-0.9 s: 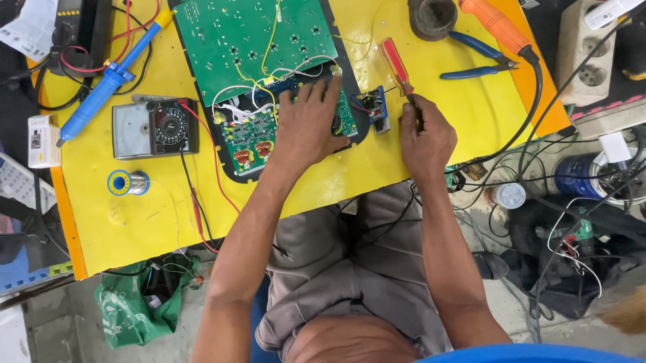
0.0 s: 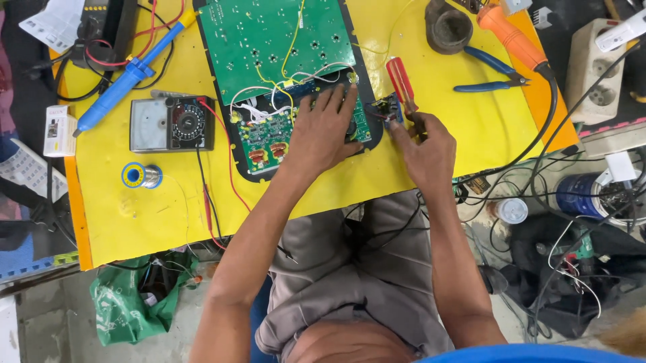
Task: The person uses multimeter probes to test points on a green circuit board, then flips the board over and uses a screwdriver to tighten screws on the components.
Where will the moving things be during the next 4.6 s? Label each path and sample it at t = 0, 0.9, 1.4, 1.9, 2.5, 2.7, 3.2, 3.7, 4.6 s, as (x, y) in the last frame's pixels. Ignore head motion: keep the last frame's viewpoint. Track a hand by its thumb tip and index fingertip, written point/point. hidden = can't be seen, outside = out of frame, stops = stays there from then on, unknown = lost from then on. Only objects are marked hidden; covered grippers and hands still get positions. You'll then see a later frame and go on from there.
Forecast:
red-handled screwdriver: (409, 103) (441, 94) stops
small blue circuit module: (390, 111) (391, 115) (388, 114) (388, 115) (388, 114) (388, 114) (388, 114) (406, 96) (395, 20)
left hand: (358, 149)/(355, 88) (234, 150)/(223, 144) (227, 156)/(228, 145) (240, 154)/(234, 145) (238, 144)/(220, 138) (235, 133)/(213, 129) (241, 121)/(227, 129) (243, 143)/(249, 158) (274, 139)/(281, 147)
right hand: (395, 123)/(409, 118) (397, 135)/(409, 119) (393, 138)/(404, 115) (395, 137)/(402, 115) (393, 143)/(401, 121) (392, 149)/(407, 131) (391, 128)/(430, 101) (377, 153)/(380, 141) (390, 88)/(392, 67)

